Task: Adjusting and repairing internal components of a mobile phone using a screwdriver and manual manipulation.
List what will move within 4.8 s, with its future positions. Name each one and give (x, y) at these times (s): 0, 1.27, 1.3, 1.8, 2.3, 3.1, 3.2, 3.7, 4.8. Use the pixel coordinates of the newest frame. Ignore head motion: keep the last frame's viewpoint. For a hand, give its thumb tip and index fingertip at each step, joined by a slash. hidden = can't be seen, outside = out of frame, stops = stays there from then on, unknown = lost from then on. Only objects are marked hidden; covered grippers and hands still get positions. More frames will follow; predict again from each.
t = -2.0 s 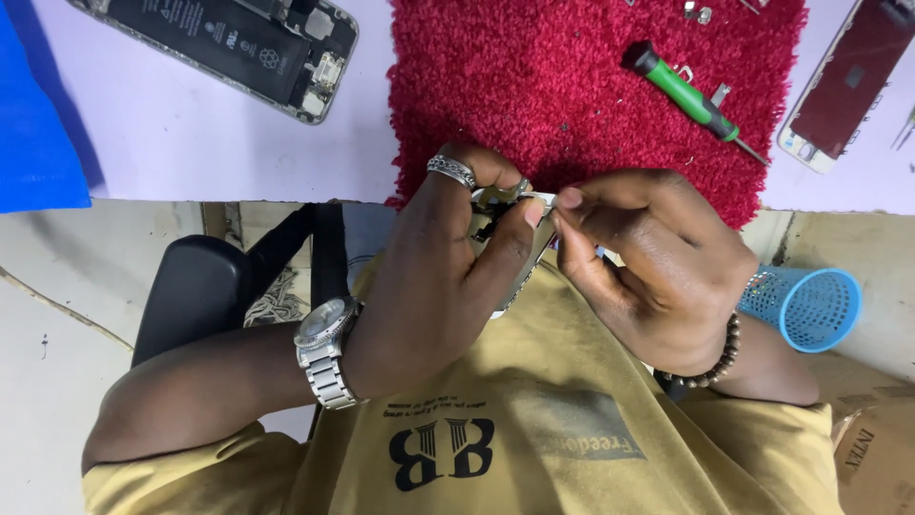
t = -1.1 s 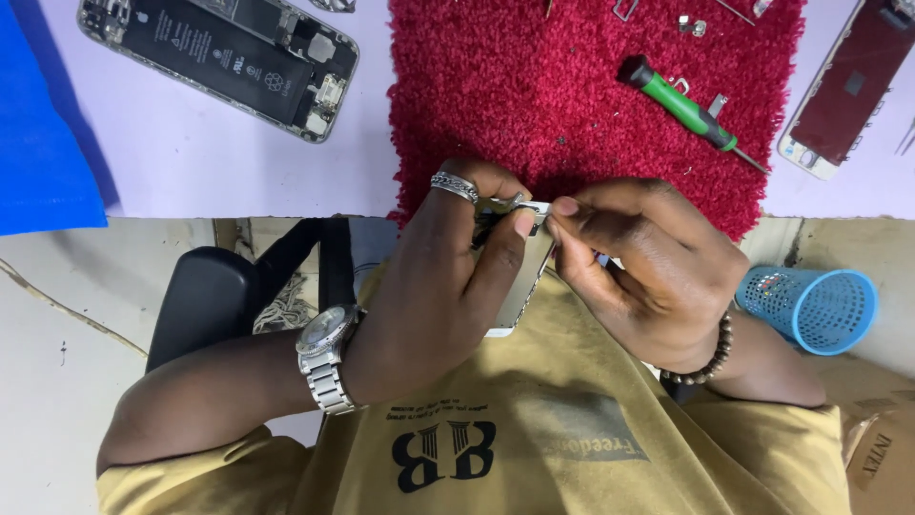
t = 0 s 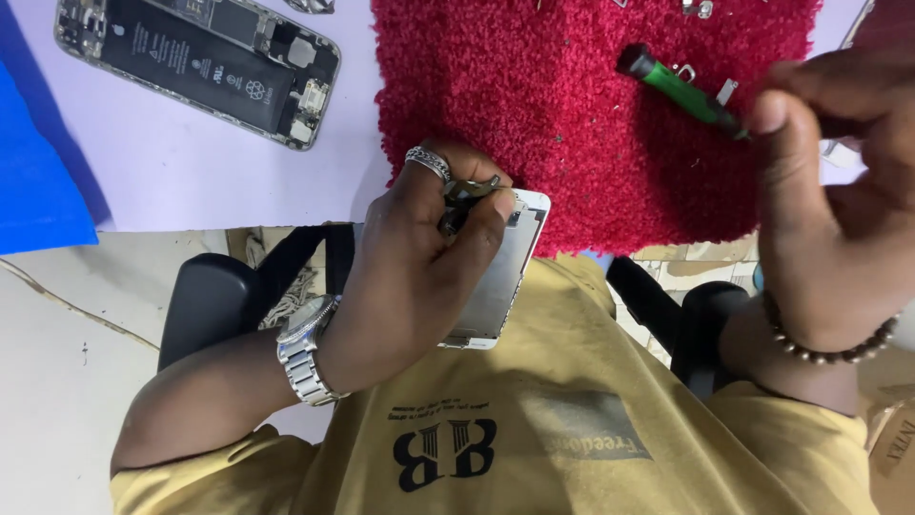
white phone screen assembly with metal backplate: (488, 266) (493, 210) (494, 210) (493, 205) stops
green and black screwdriver: (689, 97) outside (912, 71) (897, 115) (855, 92) outside (914, 111) (874, 107) (828, 82)
left hand: (501, 202)/(490, 190) (525, 136)/(523, 74) (524, 137)/(522, 74) (524, 129)/(519, 71) (524, 130)/(517, 77) (524, 126)/(516, 70) stops
right hand: (768, 92)/(776, 89) (891, 43)/outside (887, 40)/outside (824, 63)/outside (832, 75)/outside (907, 133)/outside (900, 131)/outside (838, 109)/outside (719, 139)/(793, 130)

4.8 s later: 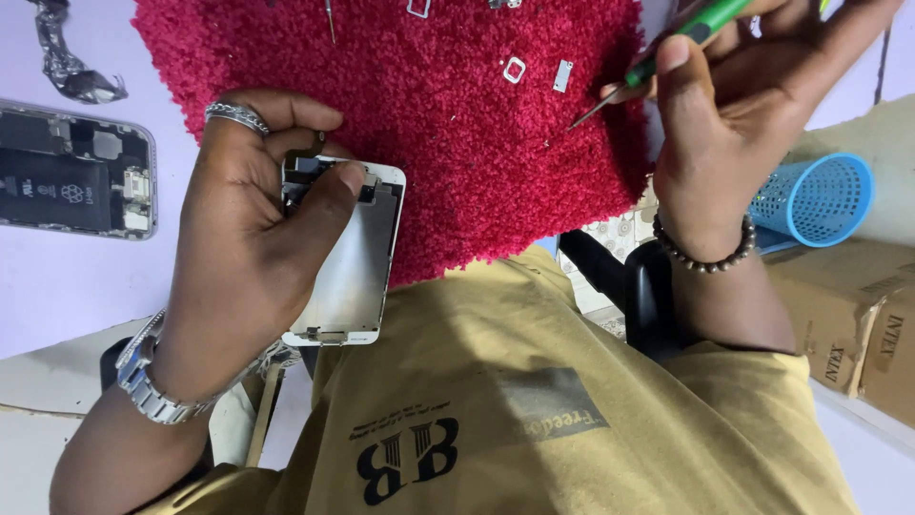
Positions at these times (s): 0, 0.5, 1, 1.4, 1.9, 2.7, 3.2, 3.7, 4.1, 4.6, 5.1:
white phone screen assembly with metal backplate: (342, 253) (341, 253) (341, 255) (341, 251) (346, 259) (350, 263) (352, 263) (354, 259) (354, 257) (354, 259) (358, 271)
green and black screwdriver: (693, 31) (695, 47) (668, 51) (671, 46) (678, 177) (686, 226) (892, 78) (696, 56) (694, 50) (699, 57) (530, 33)
left hand: (352, 170)/(326, 118) (352, 171)/(325, 124) (352, 172)/(325, 124) (349, 168)/(325, 118) (355, 176)/(332, 124) (358, 177)/(335, 131) (360, 176)/(337, 131) (363, 174)/(337, 129) (362, 174)/(338, 130) (363, 173)/(338, 128) (350, 178)/(395, 168)
right hand: (615, 106)/(678, 83) (604, 105)/(665, 84) (617, 74)/(703, 43) (656, 71)/(799, 25) (640, 192)/(679, 175) (705, 276)/(650, 226) (854, 120)/(852, 60) (744, 60)/(759, 30) (724, 53)/(763, 20) (713, 51)/(776, 16) (629, 21)/outside

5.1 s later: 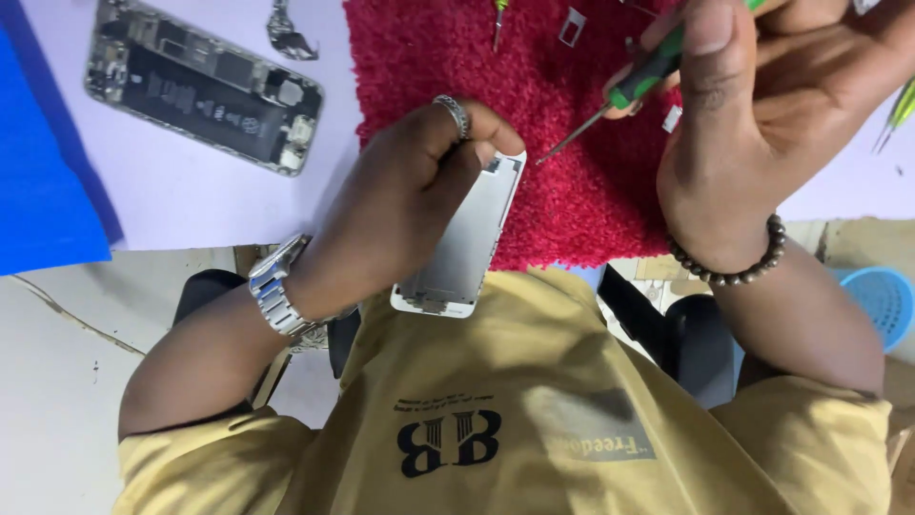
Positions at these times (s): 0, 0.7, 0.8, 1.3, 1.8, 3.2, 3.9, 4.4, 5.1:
white phone screen assembly with metal backplate: (460, 232) (456, 231) (455, 232) (454, 231) (451, 231) (432, 209) (432, 200) stops
green and black screwdriver: (668, 56) (677, 42) (678, 40) (671, 44) (691, 40) (631, 110) (612, 122) (612, 145) (613, 151)
left hand: (481, 146)/(516, 148) (505, 156)/(508, 153) (504, 151)/(509, 153) (506, 153)/(510, 156) (505, 150)/(505, 158) (491, 132)/(488, 138) (495, 128)/(487, 127) (492, 118)/(485, 121) (489, 117)/(486, 118)
right hand: (765, 57)/(857, 19) (700, 62)/(835, 7) (705, 63)/(849, 6) (684, 64)/outside (652, 50)/outside (670, 70)/(842, 17) (628, 87)/(717, 70) (632, 115)/(702, 109) (632, 117)/(698, 119)

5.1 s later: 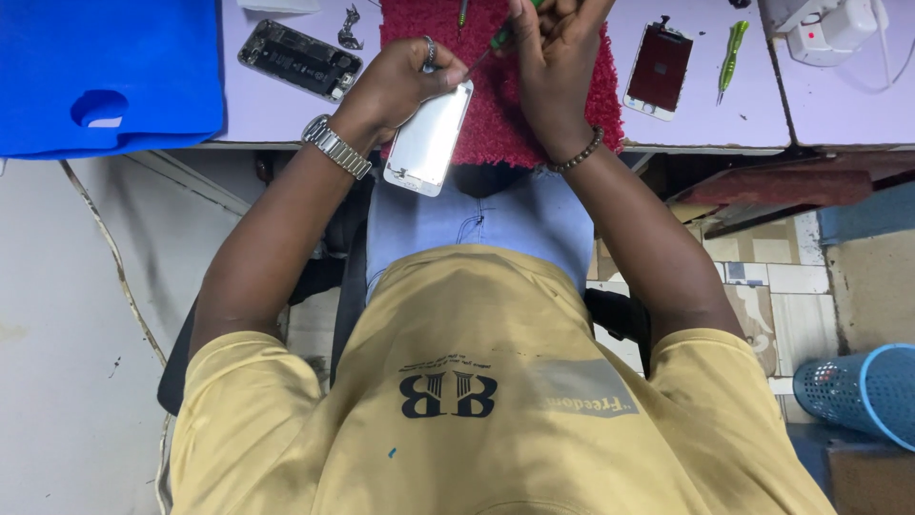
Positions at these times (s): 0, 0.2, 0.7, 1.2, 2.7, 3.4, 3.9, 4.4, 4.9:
white phone screen assembly with metal backplate: (429, 134) (429, 134) (428, 135) (430, 125) (433, 128) (431, 113) (433, 119) stops
green and black screwdriver: (516, 23) (515, 20) outside (535, 5) (512, 30) outside stops
left hand: (463, 73)/(462, 76) (462, 67)/(461, 75) (450, 77)/(457, 63) (450, 70)/(456, 58) (454, 70)/(456, 57) (452, 61)/(459, 55) (456, 60)/(461, 70) stops
right hand: outside outside/(563, 2) outside (528, 23)/outside (483, 48)/(514, 44) outside outside outside outside

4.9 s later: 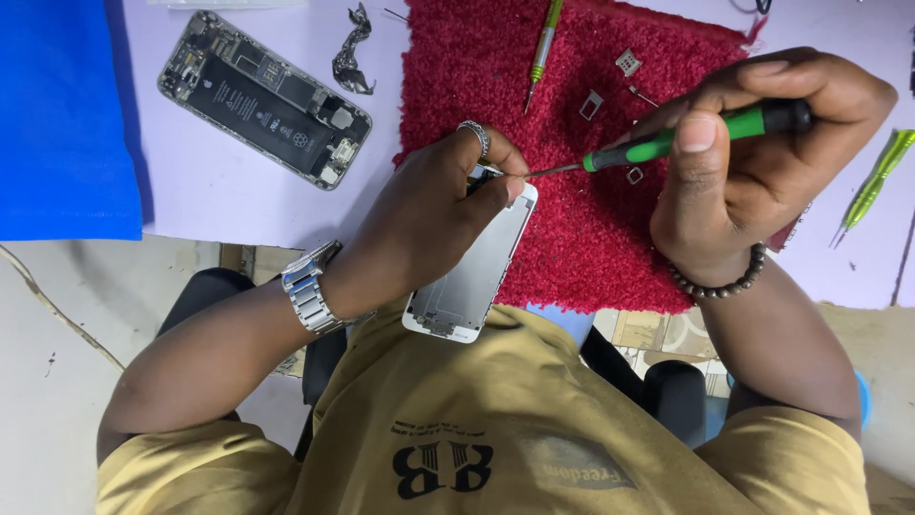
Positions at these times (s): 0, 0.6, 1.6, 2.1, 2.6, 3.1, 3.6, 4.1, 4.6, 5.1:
green and black screwdriver: (671, 142) (667, 132) (662, 144) (669, 143) (670, 144) (668, 148) (728, 141) (675, 198) (643, 192) (635, 191)
left hand: (516, 182)/(517, 180) (518, 183)/(518, 180) (518, 177)/(513, 180) (515, 177)/(513, 181) (514, 176)/(512, 180) (512, 178)/(511, 176) (509, 174)/(514, 156) (505, 169)/(510, 146) stops
right hand: (707, 113)/(762, 82) (701, 101)/(753, 73) (692, 119)/(756, 96) (703, 117)/(767, 91) (704, 116)/(770, 92) (705, 117)/(757, 98) (755, 114)/(807, 84) (703, 184)/(734, 173) (661, 173)/(687, 164) (648, 174)/(671, 159)

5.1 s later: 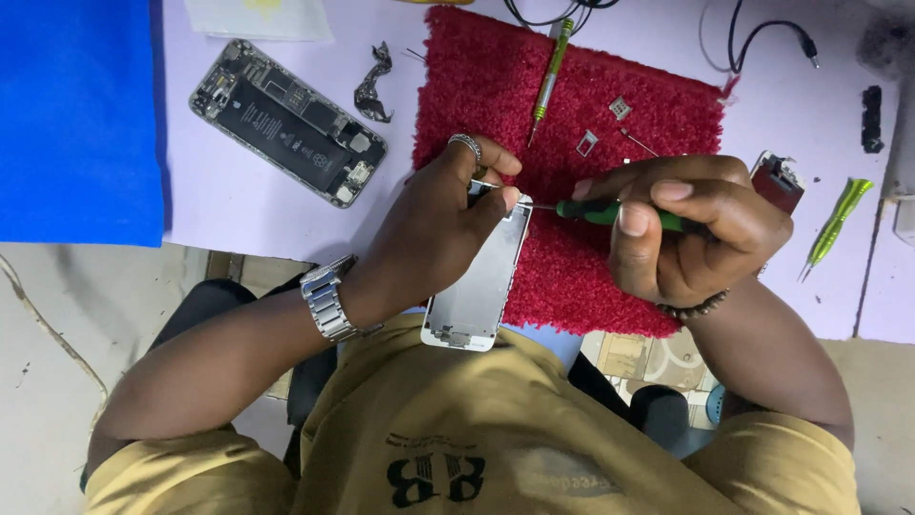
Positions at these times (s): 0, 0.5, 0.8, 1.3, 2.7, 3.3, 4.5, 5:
green and black screwdriver: (629, 215) (629, 214) (627, 214) (602, 208) (600, 214) (595, 198) stops
right hand: (641, 200)/(661, 188) (641, 197)/(660, 185) (635, 200)/(658, 184) (577, 230)/(619, 161) (548, 252)/(582, 188) (570, 226)/(604, 164) (551, 218)/(595, 174) (555, 223)/(594, 192)

